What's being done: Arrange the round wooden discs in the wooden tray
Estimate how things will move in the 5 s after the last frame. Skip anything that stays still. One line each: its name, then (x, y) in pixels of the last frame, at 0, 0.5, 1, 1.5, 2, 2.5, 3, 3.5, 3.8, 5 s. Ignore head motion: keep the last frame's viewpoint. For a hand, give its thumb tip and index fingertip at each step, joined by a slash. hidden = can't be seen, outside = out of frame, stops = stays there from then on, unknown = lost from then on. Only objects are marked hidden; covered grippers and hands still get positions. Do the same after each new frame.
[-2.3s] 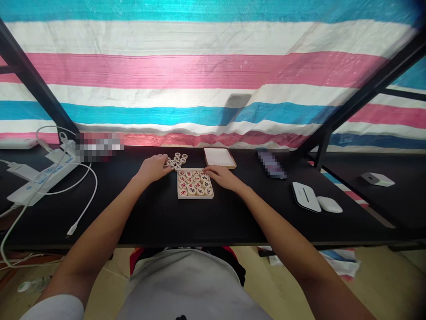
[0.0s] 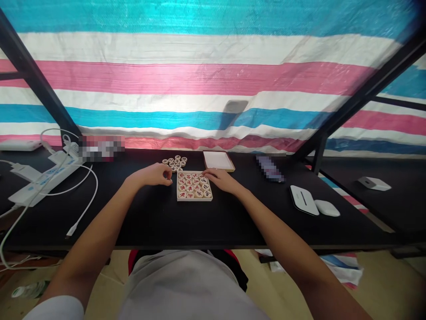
wooden disc with black character: hidden hidden hidden hidden hidden (195, 179) (194, 178) (190, 176) (169, 174) hidden
left hand: (172, 182)/(169, 181) (175, 181)/(170, 178) (173, 177)/(174, 176) (179, 176)/(179, 178) (184, 178)/(184, 179) (193, 187)/(199, 183) (192, 186)/(195, 183) (192, 182)/(190, 179) (168, 181)/(169, 179) (177, 175)/(170, 177)

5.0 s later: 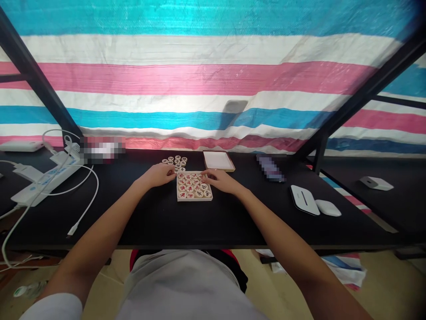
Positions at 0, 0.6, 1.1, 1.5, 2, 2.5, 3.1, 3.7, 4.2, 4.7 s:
wooden disc with black character: hidden (197, 183) (186, 177) (161, 174) stops
wooden disc with black character: hidden hidden hidden hidden (197, 191) (194, 187) (178, 178) (170, 176) stops
left hand: (176, 175)/(170, 177) (192, 185)/(200, 186) (188, 180)/(186, 179) (165, 179)/(156, 177) (164, 179)/(162, 176) (193, 192)/(197, 186) (182, 184)/(180, 180) (167, 180)/(162, 180) (174, 178)/(164, 182) (181, 179)/(175, 182)

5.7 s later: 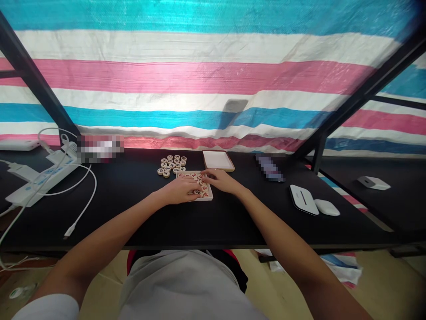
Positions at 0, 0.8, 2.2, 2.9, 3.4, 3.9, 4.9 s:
wooden disc with black character: (201, 189) (171, 175) hidden hidden hidden hidden hidden
wooden disc with red character: hidden hidden hidden (181, 178) (181, 178) (174, 170) hidden
left hand: (200, 196)/(202, 194) (173, 180)/(168, 179) (183, 180)/(182, 175) (182, 182)/(182, 180) (180, 183)/(183, 177) (179, 175)/(176, 172) (185, 181)/(186, 180)

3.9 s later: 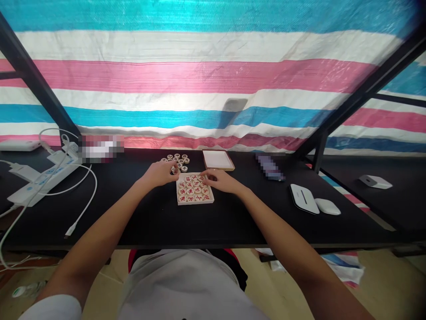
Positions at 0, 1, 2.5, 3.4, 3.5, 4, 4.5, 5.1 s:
wooden disc with red character: (182, 183) (182, 181) (171, 174) (169, 174) (169, 174) hidden hidden hidden
left hand: (178, 175)/(176, 171) (185, 181)/(186, 180) (173, 183)/(164, 184) (169, 180)/(167, 178) (170, 180)/(168, 178) (173, 177)/(172, 177) (187, 180)/(188, 179) (183, 184)/(185, 184)

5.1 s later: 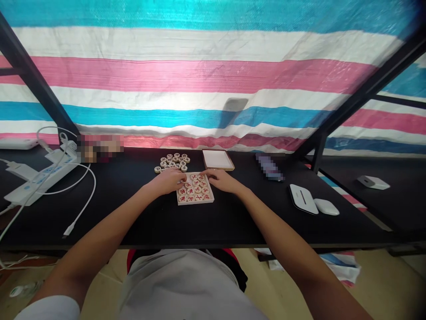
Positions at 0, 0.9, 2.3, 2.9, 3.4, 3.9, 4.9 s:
wooden disc with red character: (183, 180) (173, 174) (167, 173) hidden hidden hidden hidden
left hand: (183, 183)/(185, 183) (172, 182)/(167, 181) (169, 178)/(162, 179) (173, 172)/(165, 177) (173, 175)/(169, 177) (174, 175)/(170, 178) (173, 175)/(175, 177)

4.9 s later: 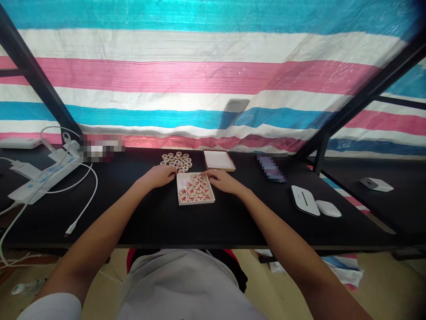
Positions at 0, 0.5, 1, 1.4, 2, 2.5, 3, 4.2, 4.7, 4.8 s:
wooden disc with red character: (194, 179) (194, 179) (191, 180) (189, 179) (188, 178) (174, 169) (166, 169) (167, 170) hidden hidden
wooden disc with red character: hidden hidden hidden hidden hidden (189, 186) (189, 186) (188, 184) (178, 176) (172, 174)
left hand: (174, 175)/(176, 177) (194, 186)/(196, 180) (191, 182)/(189, 184) (185, 180)/(192, 180) (185, 181)/(192, 177) (178, 172)/(177, 170) (168, 174)/(166, 171) (190, 186)/(190, 185) (178, 180)/(179, 178) (173, 179)/(171, 177)

